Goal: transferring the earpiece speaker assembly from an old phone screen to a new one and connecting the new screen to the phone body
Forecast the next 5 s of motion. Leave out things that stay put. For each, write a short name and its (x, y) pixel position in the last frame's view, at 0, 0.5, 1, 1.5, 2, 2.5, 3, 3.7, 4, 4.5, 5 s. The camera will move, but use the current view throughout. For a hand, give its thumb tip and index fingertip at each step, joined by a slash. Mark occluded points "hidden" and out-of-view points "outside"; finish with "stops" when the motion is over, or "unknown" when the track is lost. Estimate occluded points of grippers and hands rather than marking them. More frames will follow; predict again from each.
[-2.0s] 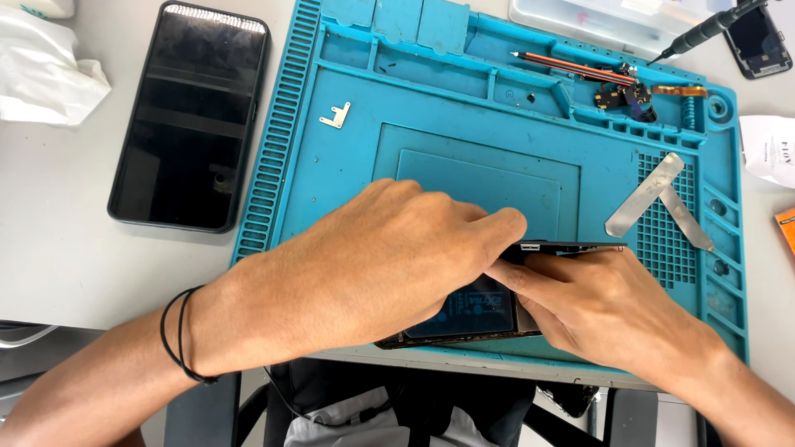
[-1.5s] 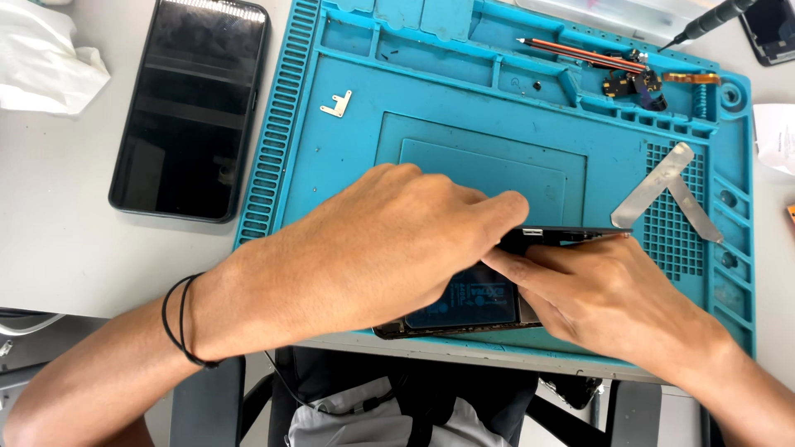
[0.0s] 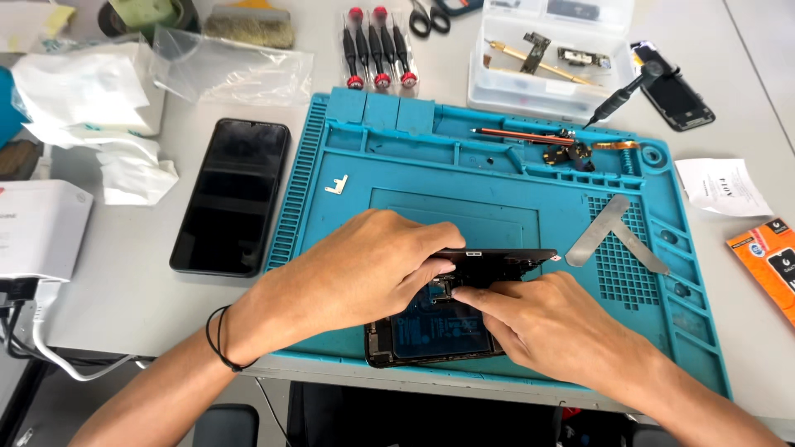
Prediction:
new black phone screen with printed film: (478, 261) (482, 262) (473, 263) (402, 247) (386, 242) (483, 260) (478, 258) (477, 258) (475, 257) (459, 248) (442, 257)
left hand: (448, 268)/(445, 263) (450, 268)/(452, 261) (433, 273)/(441, 257) (395, 258)/(392, 233) (376, 259)/(372, 240) (452, 275)/(457, 255) (442, 262)/(432, 261) (423, 266)/(435, 260) (421, 260)/(433, 261) (444, 243)/(446, 228) (478, 320)/(470, 294)
right hand: (490, 310)/(455, 294) (488, 302)/(453, 294) (484, 307)/(455, 300) (473, 304)/(463, 307) (472, 302)/(456, 300) (514, 304)/(480, 284) (500, 307)/(468, 291) (499, 303)/(466, 293) (525, 296)/(492, 293) (506, 255)/(499, 235) (508, 258)/(497, 244)

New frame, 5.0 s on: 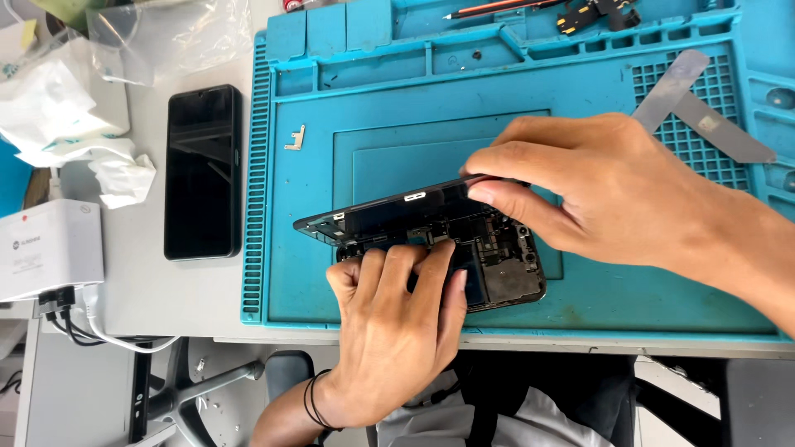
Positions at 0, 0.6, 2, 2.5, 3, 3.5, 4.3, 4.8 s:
new black phone screen with printed film: (397, 207) (396, 211) (394, 228) (390, 225) (386, 226) (388, 227) (385, 230) (393, 225)
left hand: (459, 273)/(450, 243) (453, 269)/(452, 245) (473, 273)/(448, 238) (484, 281)/(444, 236) (477, 282)/(445, 240) (467, 272)/(444, 240) stops
right hand: (485, 193)/(471, 175) (485, 193)/(474, 182) (486, 204)/(478, 192) (483, 204)/(472, 189) (479, 206)/(471, 191) stops

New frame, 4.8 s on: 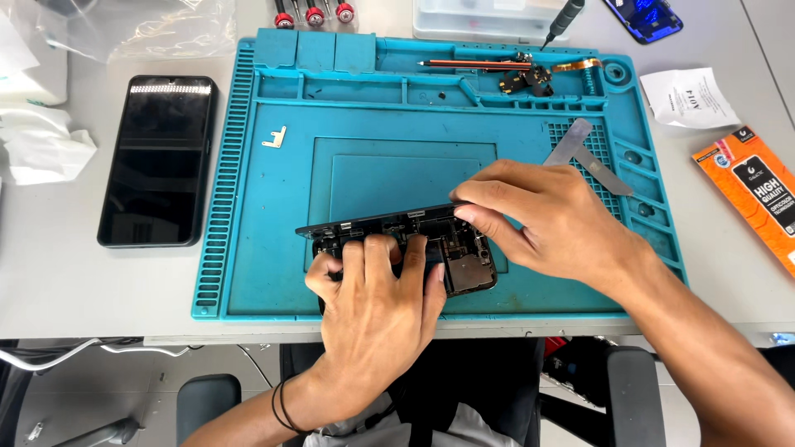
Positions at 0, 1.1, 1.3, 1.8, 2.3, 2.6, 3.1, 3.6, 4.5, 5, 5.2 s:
new black phone screen with printed film: (385, 221) (385, 223) (385, 224) (387, 227) (407, 250) (406, 257) (403, 259) (400, 269) (400, 267) (395, 257) (393, 255)
phone body with battery: (416, 263) (416, 263) (416, 263) (416, 263) (416, 263) (407, 274) (408, 267) (393, 277) (395, 271) (403, 262) (407, 261)
left hand: (436, 266)/(415, 242) (437, 267)/(413, 243) (436, 267)/(413, 243) (438, 270)/(419, 243) (389, 331)/(352, 231) (370, 311)/(355, 229) (376, 314)/(359, 230) (371, 321)/(359, 235) (377, 320)/(358, 231) (381, 315)/(354, 224) (382, 312)/(351, 220)
right hand: (464, 208)/(458, 199) (463, 211)/(458, 201) (462, 211)/(459, 204) (464, 216)/(460, 206) (478, 260)/(460, 239) (481, 276)/(464, 255) (481, 292)/(458, 266) (443, 309)/(411, 234) (442, 304)/(420, 232) (439, 293)/(422, 224) (436, 290)/(429, 215)

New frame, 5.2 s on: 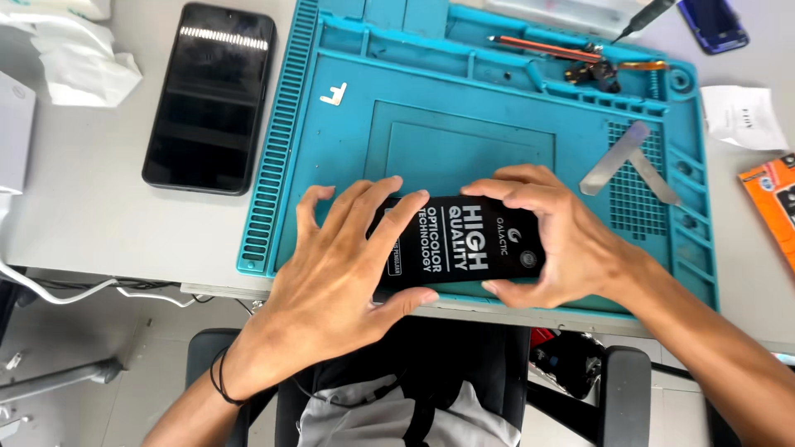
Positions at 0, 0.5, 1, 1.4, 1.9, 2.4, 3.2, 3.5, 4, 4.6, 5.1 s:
phone body with battery: (453, 245) (454, 239) (467, 247) (471, 251) (488, 255) (493, 255) (487, 253) (487, 255) (483, 252) (467, 247) (470, 250)
left hand: (433, 293)/(418, 197) (431, 294)/(414, 198) (434, 296)/(420, 196) (430, 287)/(419, 192) (425, 285)/(411, 186) (421, 283)/(408, 186) (424, 284)/(408, 184) (426, 284)/(412, 187) stops
right hand: (484, 278)/(504, 203) (487, 278)/(507, 217) (487, 272)/(519, 232) (487, 265)/(520, 233) (488, 271)/(512, 231) (486, 272)/(508, 230) (488, 271)/(511, 230) (486, 271)/(511, 230) (483, 272)/(508, 230) (488, 264)/(519, 231) (484, 267)/(516, 234)

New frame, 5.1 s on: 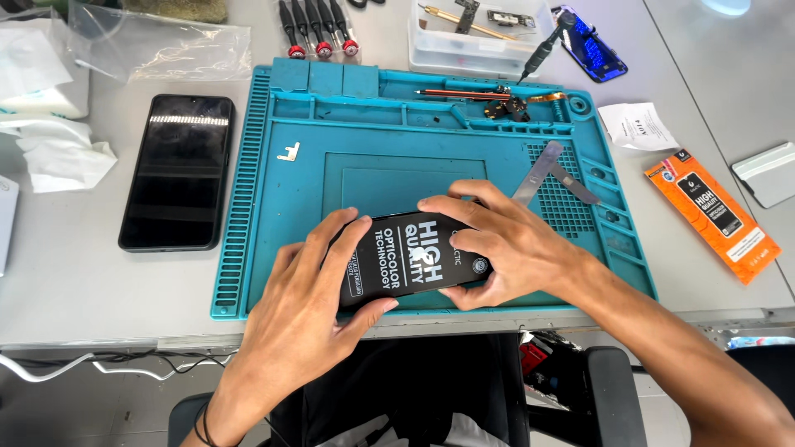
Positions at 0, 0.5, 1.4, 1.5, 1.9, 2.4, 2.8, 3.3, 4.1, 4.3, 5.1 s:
right hand: (442, 283)/(459, 247) (441, 286)/(452, 245) (441, 284)/(449, 245) (442, 282)/(450, 245) (442, 287)/(450, 247) (441, 285)/(450, 245) (443, 283)/(451, 244) (443, 286)/(451, 248) (444, 288)/(445, 239) (445, 289)/(436, 236) (442, 285)/(444, 236)

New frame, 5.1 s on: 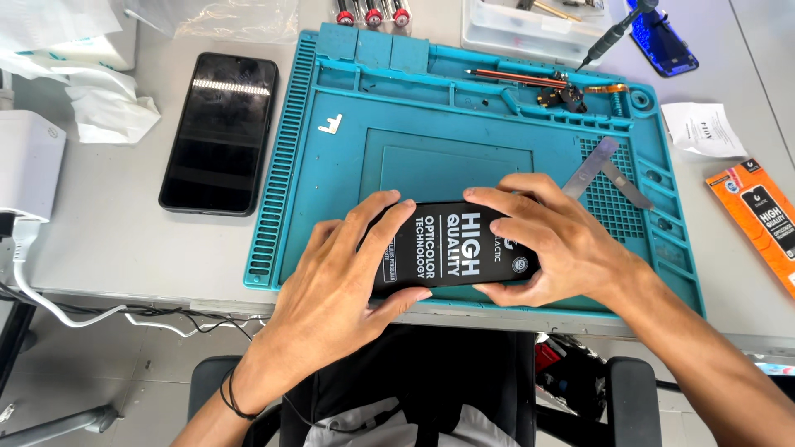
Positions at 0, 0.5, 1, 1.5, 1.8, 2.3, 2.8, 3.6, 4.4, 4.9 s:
right hand: (478, 277)/(491, 226) (479, 274)/(499, 236) (480, 275)/(504, 240) (480, 273)/(503, 240) (480, 273)/(502, 240) (479, 275)/(500, 239) (480, 275)/(500, 240) (474, 287)/(494, 231) (473, 286)/(491, 226) (474, 287)/(488, 225)

